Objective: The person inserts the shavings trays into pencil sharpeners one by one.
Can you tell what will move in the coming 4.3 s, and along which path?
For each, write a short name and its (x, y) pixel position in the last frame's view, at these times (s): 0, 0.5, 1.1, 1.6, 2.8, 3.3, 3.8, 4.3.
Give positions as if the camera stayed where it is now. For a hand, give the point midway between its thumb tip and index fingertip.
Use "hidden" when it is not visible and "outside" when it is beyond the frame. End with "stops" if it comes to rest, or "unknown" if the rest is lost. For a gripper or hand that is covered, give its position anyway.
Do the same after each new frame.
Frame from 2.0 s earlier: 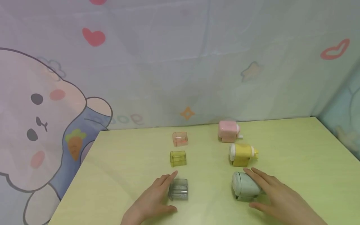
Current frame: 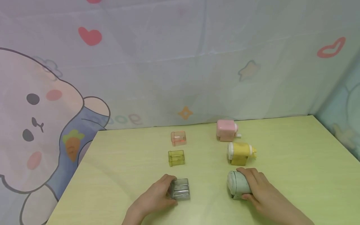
clear gray shavings tray: (180, 189) (183, 190) (188, 191) (191, 191) (201, 192) (204, 192) stops
mint green pencil sharpener: (241, 185) (241, 185) (242, 185) (237, 186) (229, 186) (226, 187) stops
left hand: (182, 185) (185, 186) (189, 187) (192, 187) (201, 188) stops
right hand: (239, 177) (239, 178) (239, 177) (236, 178) (228, 179) (225, 179) stops

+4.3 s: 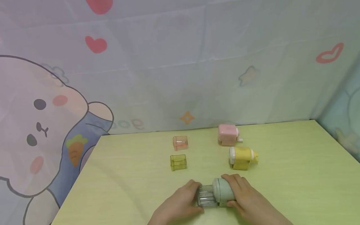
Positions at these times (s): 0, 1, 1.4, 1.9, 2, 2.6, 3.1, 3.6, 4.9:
left hand: (206, 193) (206, 193) (207, 194) (210, 193) (211, 193) (214, 193) (217, 192) (219, 195) (224, 187)

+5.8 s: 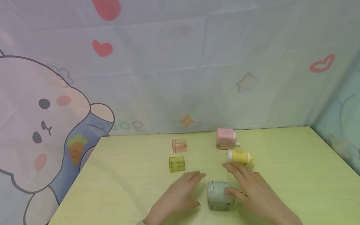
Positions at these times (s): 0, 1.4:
left hand: (205, 182) (183, 160)
right hand: (225, 171) (235, 154)

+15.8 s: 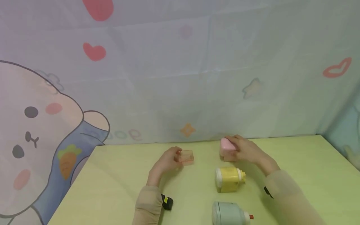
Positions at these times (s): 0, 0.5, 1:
clear pink shavings tray: (186, 157) (193, 158) (198, 159)
left hand: (186, 153) (193, 155) (198, 155)

